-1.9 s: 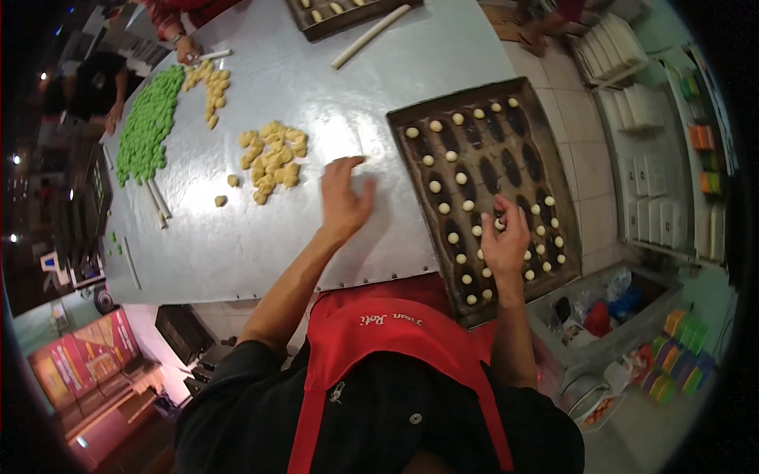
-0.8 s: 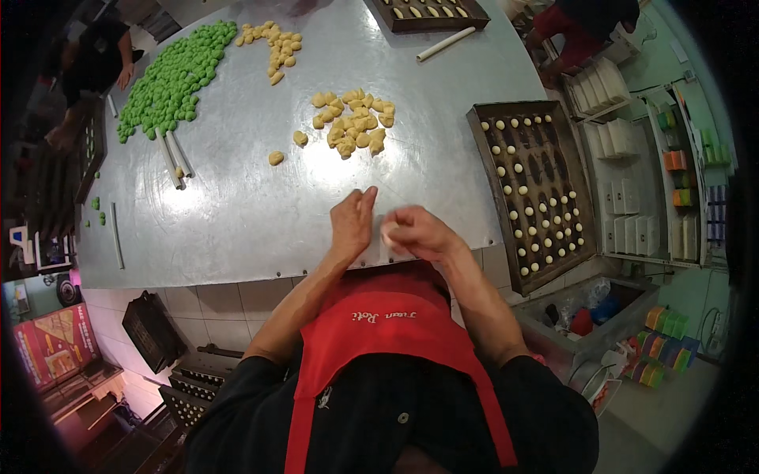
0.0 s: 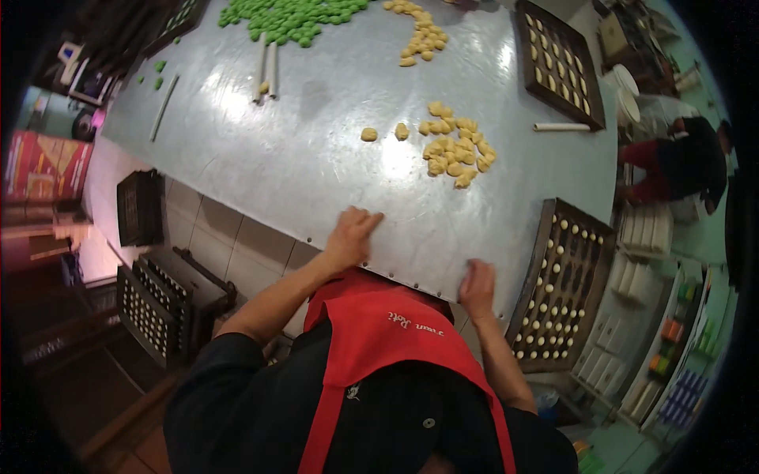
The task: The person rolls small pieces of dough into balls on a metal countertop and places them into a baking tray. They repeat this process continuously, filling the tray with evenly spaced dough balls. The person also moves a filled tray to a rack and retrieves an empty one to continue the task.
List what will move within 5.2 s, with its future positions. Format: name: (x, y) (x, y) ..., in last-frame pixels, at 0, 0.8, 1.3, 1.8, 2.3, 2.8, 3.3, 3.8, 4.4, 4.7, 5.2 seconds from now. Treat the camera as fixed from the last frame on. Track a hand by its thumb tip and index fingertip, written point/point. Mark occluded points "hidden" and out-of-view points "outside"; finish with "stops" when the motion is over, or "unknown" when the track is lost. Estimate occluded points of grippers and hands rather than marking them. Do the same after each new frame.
small dough ball: hidden hidden hidden (499, 275) (556, 292) (561, 295) stops
small dough ball: hidden hidden hidden hidden hidden hidden (413, 164) (433, 225) hidden hidden hidden
left hand: (366, 229)/(380, 219) (378, 199)/(386, 191) (377, 190)/(381, 186) (393, 243)/(390, 240) (554, 268)/(560, 261) (561, 278)/(577, 266) (420, 164)/(406, 161) (431, 209)/(431, 219) (377, 204)/(372, 203) (413, 222)/(424, 209) (412, 225)/(421, 219)
right hand: (469, 270)/(470, 262) (462, 231)/(458, 226) (451, 231)/(451, 227) (492, 278)/(496, 267) (545, 291)/(560, 282) (551, 315)/(568, 307) (524, 283)/(535, 266) (434, 232)/(441, 217) (467, 267)/(467, 266) (459, 254)/(462, 243) (448, 247)/(449, 238)

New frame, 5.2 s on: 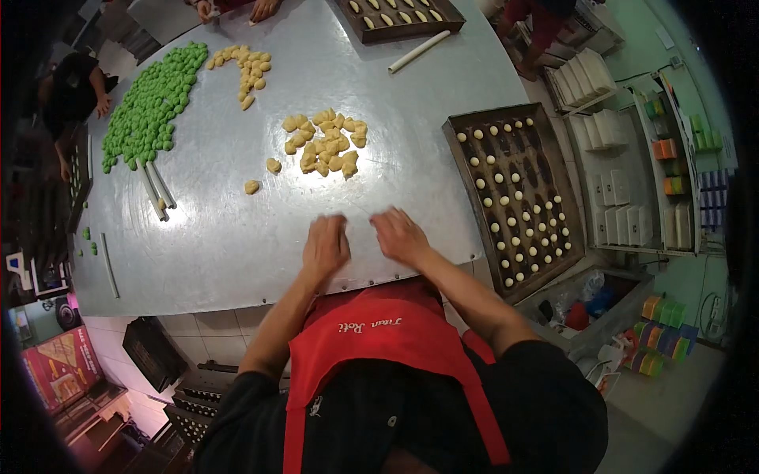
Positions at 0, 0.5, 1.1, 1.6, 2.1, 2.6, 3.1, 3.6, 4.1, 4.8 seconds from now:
small dough ball: hidden hidden hidden (299, 265) (338, 249) (350, 247) (355, 236) (373, 226) (516, 183) (532, 187)
small dough ball: hidden hidden hidden (421, 217) (501, 153) stops
left hand: (337, 233)/(341, 223) (339, 233)/(343, 223) (323, 214)/(326, 210) (297, 263)/(294, 261) (340, 250)/(332, 247) (352, 248)/(344, 242) (355, 238)/(349, 233) (374, 228)/(368, 219) (512, 185)/(513, 176) (503, 188)/(516, 171)
right hand: (383, 229)/(376, 221) (383, 226)/(376, 219) (374, 215)/(369, 211) (418, 220)/(418, 210) (498, 154)/(501, 144) (484, 159)/(490, 149) (503, 177)/(509, 167) (507, 196)/(513, 186) (550, 230)/(565, 213) (523, 211)/(528, 203)

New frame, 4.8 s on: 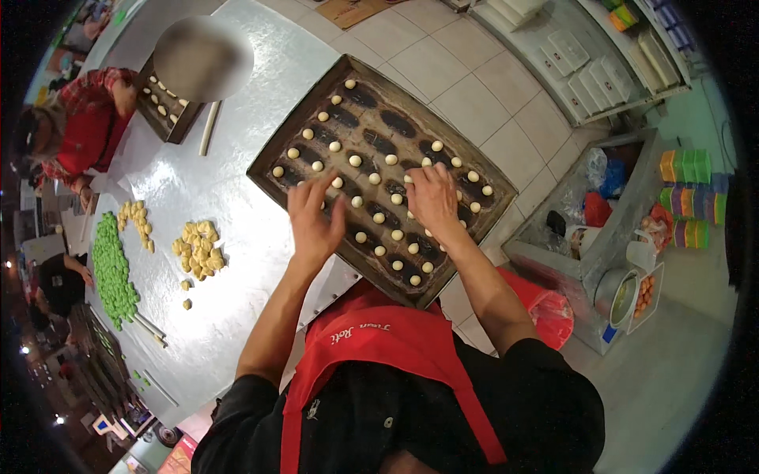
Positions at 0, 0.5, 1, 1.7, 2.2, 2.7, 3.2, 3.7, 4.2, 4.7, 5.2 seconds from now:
small dough ball: hidden hidden (205, 266) (241, 309) hidden hidden hidden hidden hidden (248, 308) (359, 159)
small dough ball: hidden hidden hidden hidden (318, 266) hidden hidden hidden hidden (394, 162) (436, 146)
left hand: (338, 198)/(336, 174) (236, 279)/(225, 280) (203, 264)/(199, 264) (221, 305)/(239, 307) (242, 332)/(240, 332) (235, 327)/(233, 324) (234, 325)/(230, 320) (236, 324)/(230, 318) (225, 320)/(223, 319) (246, 308)/(242, 305) (360, 160)/(356, 152)
right hand: (410, 183)/(411, 171) (374, 197)/(370, 176) (285, 294)/(272, 283) (238, 318)/(236, 310) (314, 269)/(309, 263) (305, 262)/(295, 259) (302, 265)/(291, 264) (298, 274)/(292, 273) (293, 279)/(285, 278) (397, 163)/(398, 156) (427, 155)/(436, 127)

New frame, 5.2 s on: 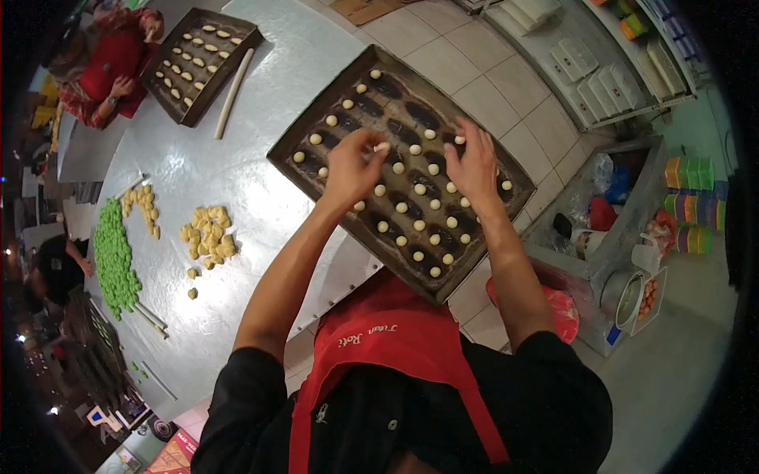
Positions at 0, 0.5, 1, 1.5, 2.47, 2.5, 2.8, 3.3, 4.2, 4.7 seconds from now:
small dough ball: (383, 147) (439, 121) (429, 134) stops
small dough ball: (459, 139) (450, 130) (441, 121) stops
small dough ball: hidden hidden hidden (213, 263) hidden hidden hidden hidden hidden (253, 328)
left hand: (384, 147)/(381, 139) (440, 122)/(439, 113) (279, 260)/(269, 247) (214, 260)/(212, 263) (243, 317)/(242, 315) (245, 325)/(242, 321) (246, 283)/(240, 273) (247, 282)/(241, 271) (261, 300)/(258, 295) (252, 326)/(249, 325)
right hand: (450, 147)/(459, 119) (479, 213)/(488, 191) (384, 194)/(379, 176) (288, 296)/(276, 285) (322, 268)/(320, 263) (337, 254)/(333, 246) (289, 250)/(279, 243) (284, 252)/(277, 249) (290, 288)/(284, 287) (302, 283)/(301, 281)

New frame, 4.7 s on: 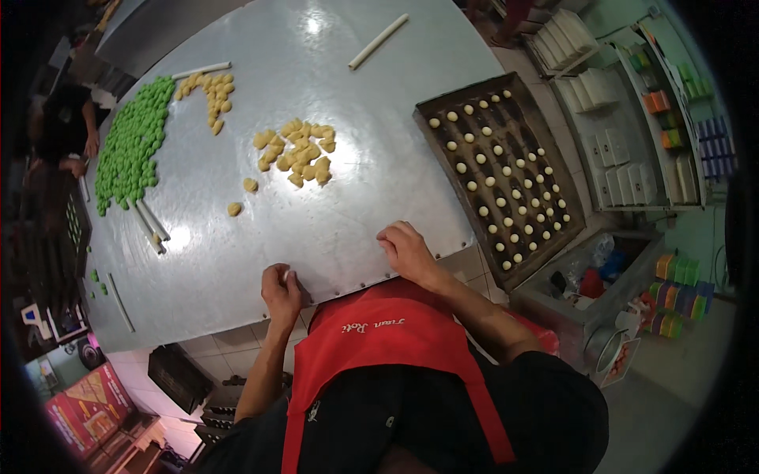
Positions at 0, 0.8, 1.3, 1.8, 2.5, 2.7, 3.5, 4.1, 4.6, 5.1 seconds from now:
small dough ball: (288, 275) (491, 125) (499, 125) stops
small yellow dough piece: (235, 209) (235, 209) (235, 209) (267, 206) hidden hidden hidden hidden hidden hidden
small dough ball: hidden hidden hidden hidden (334, 273) (378, 249) hidden hidden hidden hidden
left hand: (288, 272)/(285, 270) (493, 126)/(493, 119) (442, 143)/(441, 120) (271, 201)/(264, 204) (330, 215)/(330, 230) (285, 247)/(282, 247) (321, 237)/(324, 223) (307, 215)/(308, 205) (315, 221)/(317, 212) (315, 226)/(316, 216)
right hand: (383, 239)/(383, 236) (517, 154)/(528, 134) (529, 195)/(537, 177) (397, 215)/(390, 196) (338, 254)/(334, 257) (386, 239)/(385, 233) (365, 226)/(357, 219) (356, 213)/(347, 207) (348, 225)/(342, 221) (352, 225)/(342, 219)

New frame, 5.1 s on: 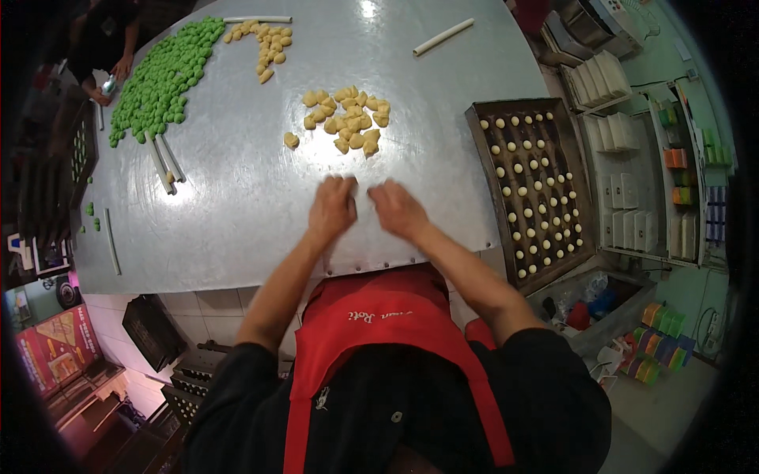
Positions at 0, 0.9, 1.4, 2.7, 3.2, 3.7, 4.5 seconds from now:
small yellow dough piece: hidden hidden (455, 158) (549, 142) (549, 142) hidden hidden
small yellow dough piece: (292, 140) (292, 140) (292, 140) (292, 140) (281, 149) (358, 198) hidden
left hand: (347, 197)/(351, 187) (308, 236)/(305, 233) (449, 161)/(444, 149) (533, 146)/(543, 127) (284, 151)/(269, 152) (356, 188)/(363, 197) (317, 239)/(314, 226)
right hand: (383, 204)/(375, 196) (406, 224)/(406, 220) (545, 168)/(550, 160) (537, 166)/(544, 154) (487, 203)/(488, 189) (363, 204)/(360, 185) (432, 230)/(429, 219)

